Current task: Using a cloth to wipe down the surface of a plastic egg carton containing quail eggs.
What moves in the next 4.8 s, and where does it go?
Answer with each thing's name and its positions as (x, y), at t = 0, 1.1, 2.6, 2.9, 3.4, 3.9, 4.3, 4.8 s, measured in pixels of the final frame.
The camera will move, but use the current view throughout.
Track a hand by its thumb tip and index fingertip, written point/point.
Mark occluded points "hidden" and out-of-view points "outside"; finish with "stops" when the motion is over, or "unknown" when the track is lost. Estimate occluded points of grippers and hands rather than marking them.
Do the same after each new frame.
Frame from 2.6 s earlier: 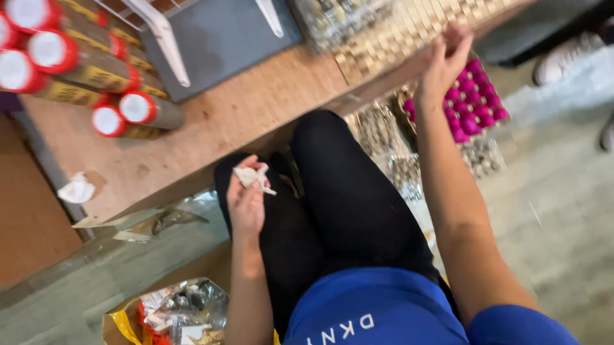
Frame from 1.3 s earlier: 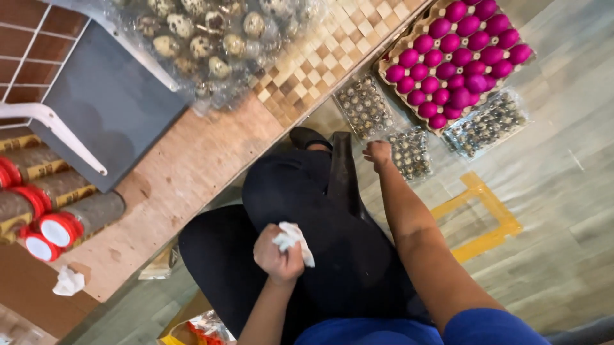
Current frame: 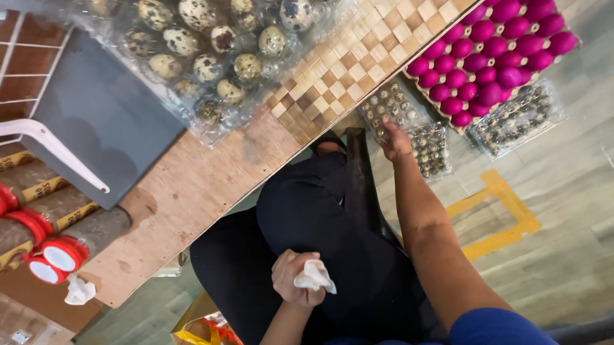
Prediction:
clear plastic quail egg carton: (389, 110) (433, 234) outside outside outside outside outside (292, 326)
white wiping cloth: (315, 277) outside hidden (342, 293) outside outside outside outside
left hand: (313, 285)/(315, 255) outside/(244, 344) outside outside outside outside outside outside
right hand: (383, 116)/(386, 116) (486, 290)/(483, 284) outside (337, 290)/(341, 290) outside outside outside outside

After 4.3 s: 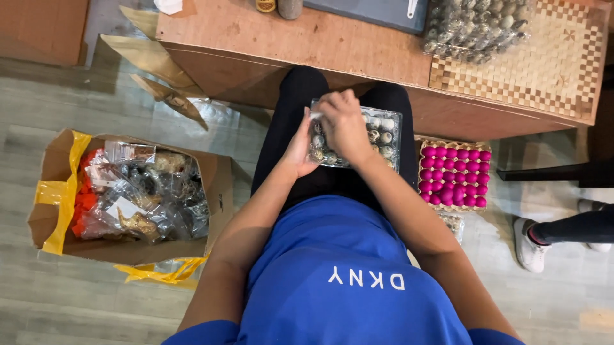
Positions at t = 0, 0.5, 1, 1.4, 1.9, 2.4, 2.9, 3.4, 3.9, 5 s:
white wiping cloth: (316, 114) (308, 119) (335, 143) (330, 147) (367, 126) (312, 105) (368, 110) (308, 143) (337, 145) (321, 144)
right hand: (322, 114)/(315, 113) (316, 117)/(309, 113) (348, 148)/(339, 141) (330, 150)/(326, 145) (363, 137)/(362, 130) (316, 108)/(315, 103) (368, 114)/(372, 110) (311, 145)/(313, 140) (340, 148)/(339, 143) (328, 143)/(327, 142)

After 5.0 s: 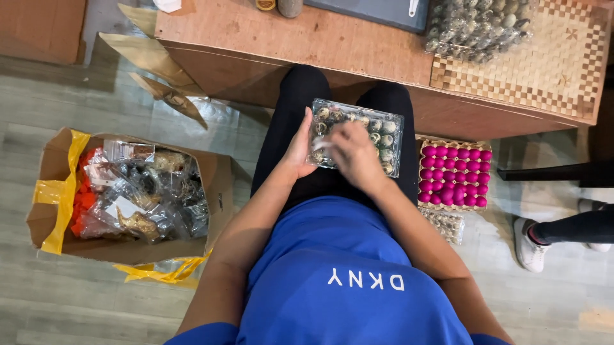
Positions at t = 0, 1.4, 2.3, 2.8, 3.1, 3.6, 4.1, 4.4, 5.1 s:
white wiping cloth: (321, 145) (374, 120) (420, 118) (396, 173) (394, 137) (344, 114) (355, 144) (358, 132) (371, 113)
right hand: (329, 144)/(328, 143) (379, 124)/(372, 113) (423, 119)/(424, 113) (391, 176)/(388, 169) (394, 140)/(390, 132) (316, 138)/(311, 116) (343, 168)/(335, 144) (338, 160)/(339, 130) (365, 115)/(364, 115)

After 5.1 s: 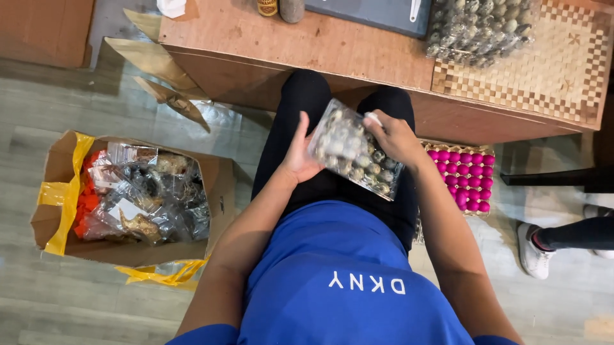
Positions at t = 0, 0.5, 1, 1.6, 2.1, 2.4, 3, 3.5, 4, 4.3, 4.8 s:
clear plastic quail egg carton: (356, 149) (342, 137) (346, 148) (346, 150) (345, 152) (345, 153) (346, 152) (338, 145) (347, 157) stops
white wiping cloth: (371, 119) (384, 128) (380, 139) (371, 151) (371, 145) (368, 103) (359, 152) (351, 197) hidden hidden hidden
left hand: (305, 109)/(342, 119) (337, 126)/(323, 107) (336, 127)/(332, 117) (336, 128)/(332, 117) (338, 128)/(335, 116) (338, 130)/(335, 116) (332, 126)/(333, 114) (319, 117)/(325, 109) (334, 127)/(340, 120) (341, 127)/(346, 117) (328, 122)/(341, 124)
right hand: (365, 121)/(364, 121) (384, 132)/(378, 116) (375, 141)/(378, 127) (366, 158)/(360, 144) (361, 155)/(359, 135) (365, 115)/(368, 99) (355, 145)/(350, 137) (341, 181)/(342, 174) (351, 134)/(344, 136) (355, 131)/(345, 128) (368, 137)/(374, 118)

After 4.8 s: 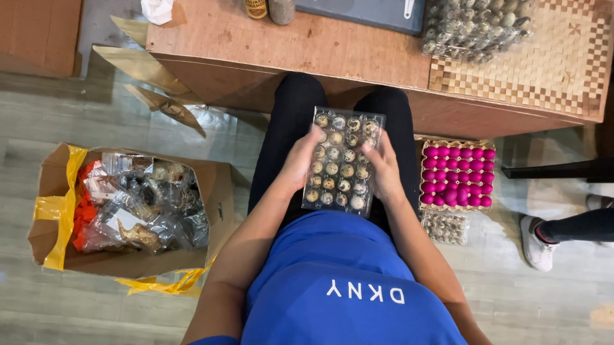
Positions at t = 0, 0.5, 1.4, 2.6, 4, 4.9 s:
clear plastic quail egg carton: (343, 161) (349, 153) (352, 155) (355, 147) (355, 153) (358, 152)
left hand: (321, 129)/(336, 129) (327, 149)/(333, 134) (333, 125)/(332, 119) (322, 159)/(324, 148) (342, 142)/(341, 131) (343, 172)/(345, 169)
right hand: (364, 142)/(369, 121) (372, 136)/(374, 122) (374, 137)/(374, 124) (380, 131)/(380, 118) (381, 131)/(380, 118) (385, 132)/(385, 119)

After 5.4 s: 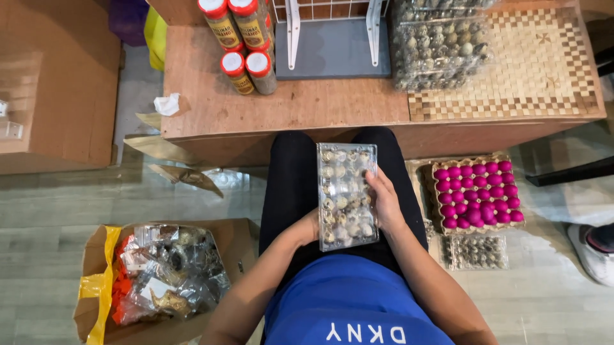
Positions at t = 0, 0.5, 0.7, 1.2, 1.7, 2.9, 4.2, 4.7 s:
clear plastic quail egg carton: (348, 196) (348, 186) (347, 188) (339, 198) (330, 205) (334, 196) (441, 72) (447, 53)
white wiping cloth: hidden (343, 238) (311, 237) (330, 194) (348, 152) (319, 145) (317, 153) (320, 155)
left hand: (350, 231)/(356, 218) (348, 232)/(356, 217) (326, 231)/(333, 220) (332, 187)/(331, 180) (314, 152)/(339, 160) (300, 147)/(311, 152) (309, 147)/(305, 155) (312, 148)/(310, 148)
right hand: (362, 168)/(362, 153) (366, 168)/(365, 154) (368, 169)/(367, 156) (356, 176)/(354, 161) (347, 182)/(352, 154) (353, 173)/(351, 158) (483, 80)/(487, 82) (482, 66)/(476, 82)

